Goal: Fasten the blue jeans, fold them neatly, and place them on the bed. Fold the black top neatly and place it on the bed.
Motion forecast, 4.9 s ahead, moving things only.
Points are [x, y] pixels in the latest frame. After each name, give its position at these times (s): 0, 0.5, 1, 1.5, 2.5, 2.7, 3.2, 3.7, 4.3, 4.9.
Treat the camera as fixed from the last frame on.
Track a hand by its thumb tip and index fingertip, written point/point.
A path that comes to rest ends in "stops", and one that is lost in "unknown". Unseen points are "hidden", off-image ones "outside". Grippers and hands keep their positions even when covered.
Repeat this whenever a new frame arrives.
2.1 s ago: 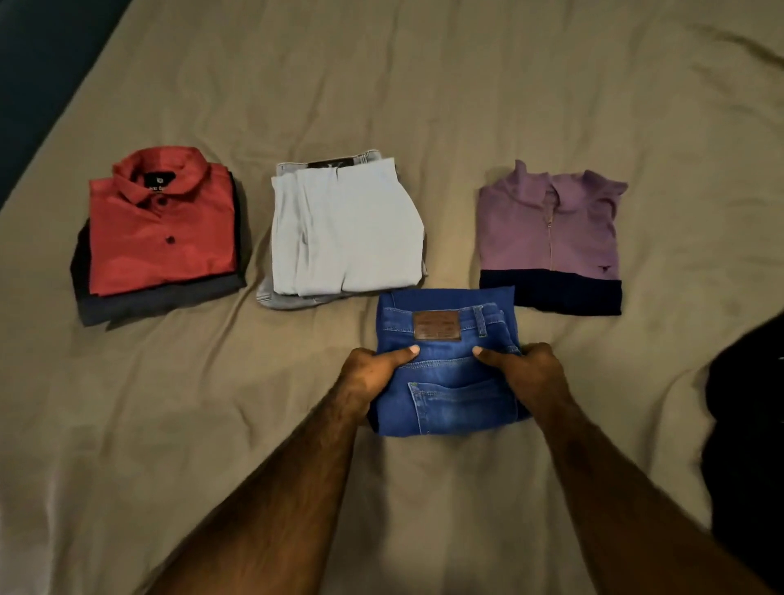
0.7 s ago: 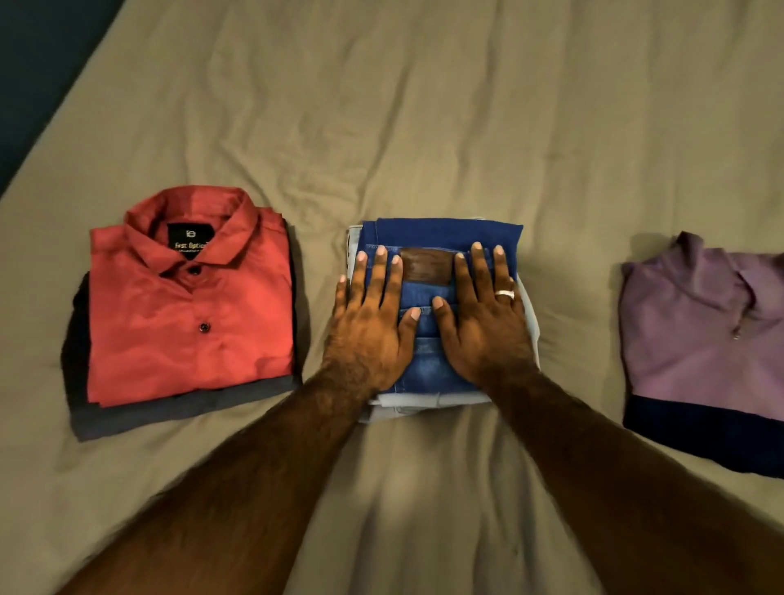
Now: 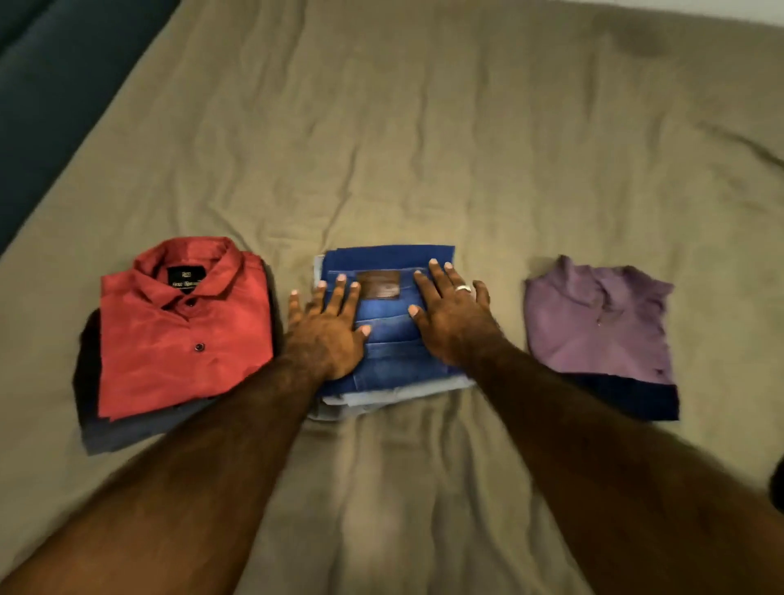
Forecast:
black zip-collar top: [778, 483] [778, 483] outside outside outside hidden hidden hidden hidden hidden
left hand: [365, 321]/[349, 281] [602, 492]/[581, 429] outside outside unknown
right hand: [419, 305]/[428, 270] [686, 492]/[706, 438] outside outside unknown

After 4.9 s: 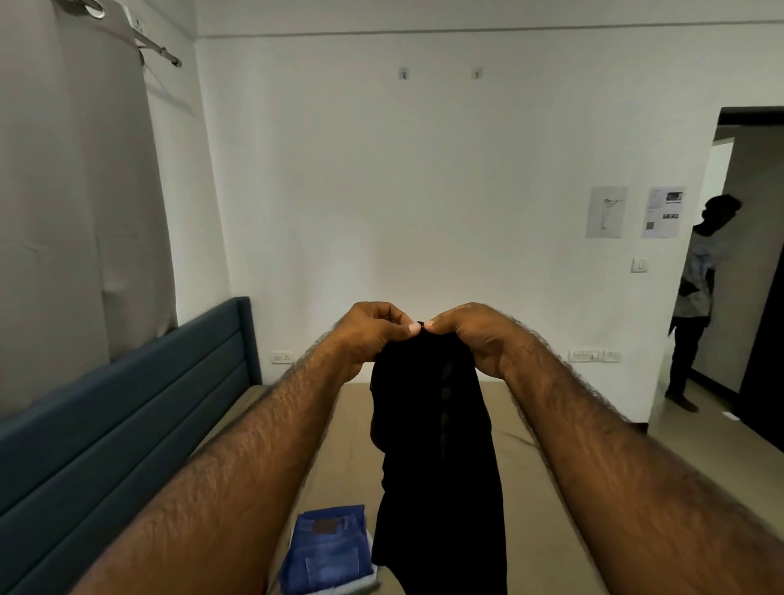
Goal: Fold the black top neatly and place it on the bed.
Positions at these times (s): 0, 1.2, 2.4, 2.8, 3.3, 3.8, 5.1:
black zip-collar top: [437, 460] [432, 462] [367, 501] [337, 493] [372, 488] [437, 493] [440, 525]
left hand: [417, 328]/[411, 331] [380, 358]/[378, 356] [399, 391]/[397, 391] [362, 374]/[377, 365] [347, 350]/[338, 352] [402, 395]/[402, 397] [429, 413]/[425, 417]
right hand: [430, 329]/[423, 335] [405, 348]/[414, 349] [420, 425]/[396, 417] [378, 416]/[372, 411] [386, 376]/[382, 389] [416, 385]/[417, 379] [437, 394]/[442, 405]

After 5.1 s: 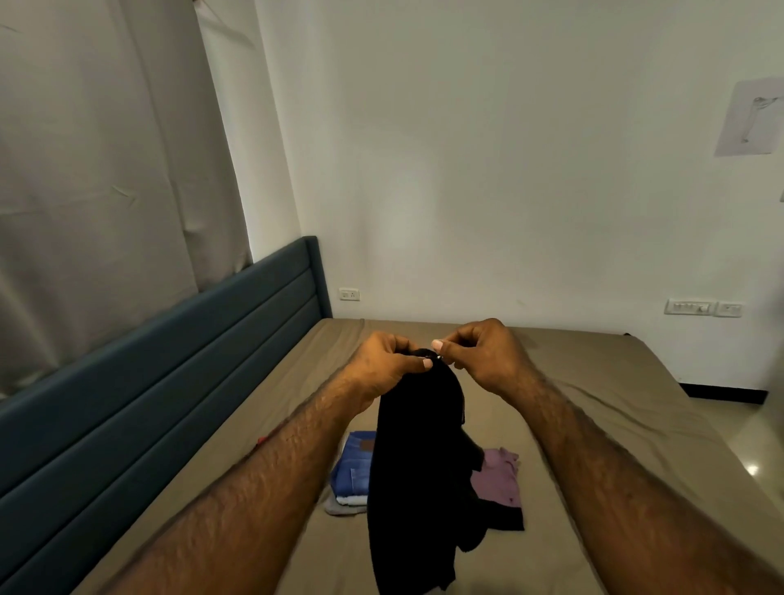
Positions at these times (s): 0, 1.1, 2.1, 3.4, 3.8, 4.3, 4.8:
black zip-collar top: [421, 469] [420, 481] [330, 444] [298, 452] [334, 457] [415, 475] [453, 482]
left hand: [428, 360]/[425, 363] [417, 372]/[412, 374] [351, 357]/[350, 352] [335, 365]/[332, 353] [364, 364]/[366, 360] [419, 377]/[421, 376] [450, 395]/[456, 393]
right hand: [434, 341]/[438, 353] [431, 356]/[432, 371] [355, 353]/[356, 348] [349, 374]/[348, 368] [390, 386]/[392, 375] [453, 382]/[454, 371] [483, 383]/[485, 377]

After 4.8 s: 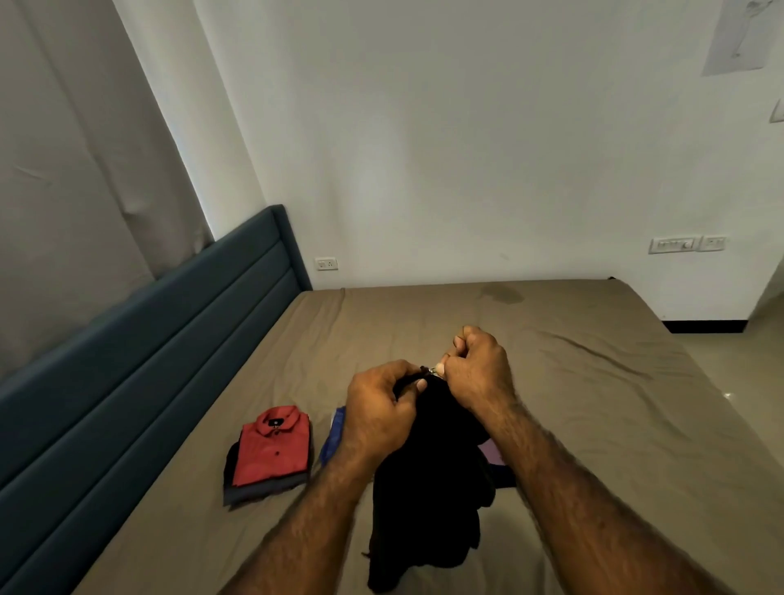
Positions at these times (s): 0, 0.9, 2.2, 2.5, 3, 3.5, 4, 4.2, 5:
black zip-collar top: [429, 478] [451, 442] [445, 448] [430, 446] [448, 414] [455, 412] [437, 439] [415, 437] [414, 512]
left hand: [421, 380]/[428, 377] [431, 353]/[436, 337] [443, 358]/[431, 338] [419, 342]/[424, 333] [410, 310]/[439, 355] [425, 316]/[437, 309] [403, 332]/[405, 357] [378, 337]/[387, 331] [389, 460]/[377, 468]
right hand: [458, 362]/[459, 356] [462, 344]/[473, 341] [453, 338]/[468, 327] [468, 345]/[477, 335] [448, 318]/[461, 304] [461, 290]/[449, 322] [443, 333]/[435, 329] [463, 343]/[451, 346] [418, 447]/[432, 411]

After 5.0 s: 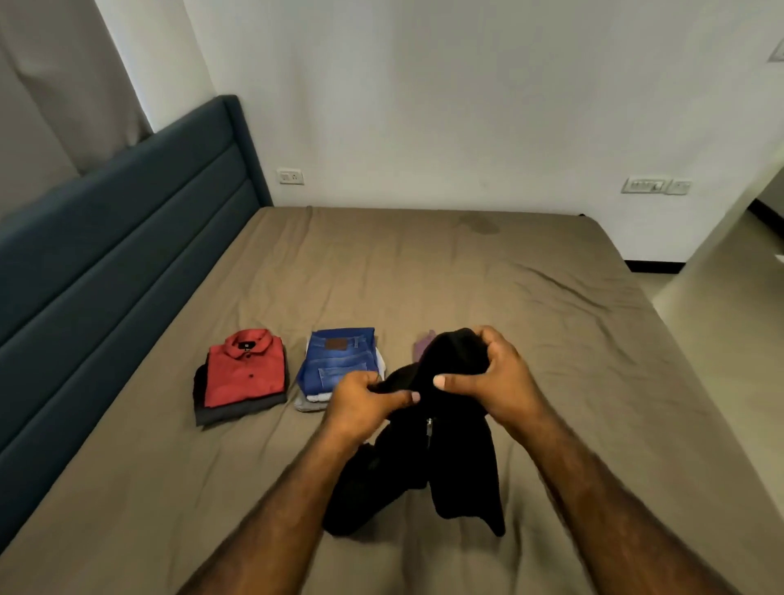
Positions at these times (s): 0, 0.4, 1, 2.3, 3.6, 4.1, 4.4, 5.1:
black zip-collar top: [435, 442] [399, 453] [383, 421] [397, 491] [397, 437] [397, 396] [415, 360] [424, 314]
left hand: [406, 391]/[390, 398] [363, 385]/[367, 378] [332, 374]/[348, 370] [343, 449]/[355, 439] [362, 376]/[354, 400] [362, 337]/[357, 299] [331, 272]/[324, 268] [267, 188]/[276, 186]
right hand: [443, 380]/[458, 343] [466, 396]/[465, 378] [472, 399]/[471, 368] [488, 430]/[464, 433] [474, 372]/[477, 394] [462, 363]/[464, 326] [496, 266]/[510, 277] [547, 182]/[551, 189]

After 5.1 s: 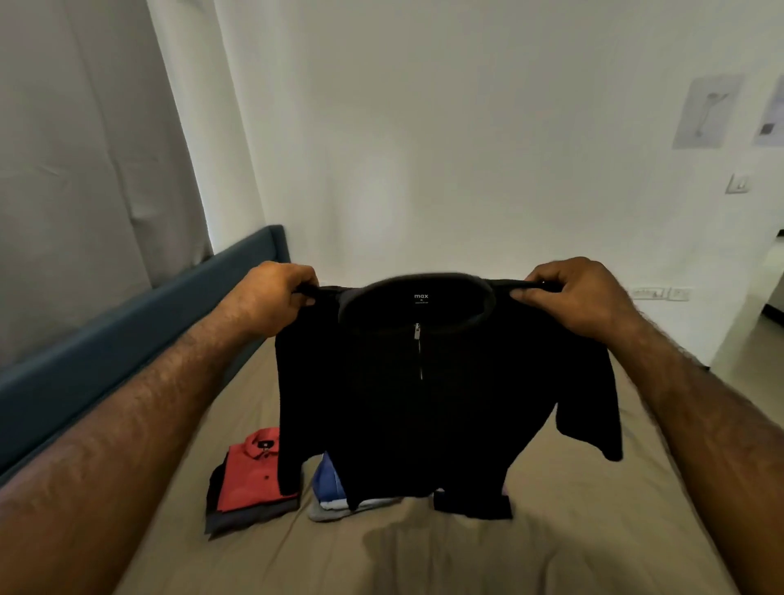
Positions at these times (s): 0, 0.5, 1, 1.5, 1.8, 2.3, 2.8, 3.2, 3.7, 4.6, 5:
black zip-collar top: [429, 395] [354, 414] [292, 463] [220, 492] [374, 539] outside outside outside outside outside outside
left hand: [308, 296]/[315, 295] [251, 275]/[246, 281] [190, 317]/[177, 327] [288, 458]/[269, 450] outside outside outside outside outside outside outside
right hand: [517, 291]/[521, 295] [498, 290]/[503, 284] [428, 314]/[414, 313] [378, 341]/[362, 338] [459, 431]/[451, 430] outside outside outside outside outside outside

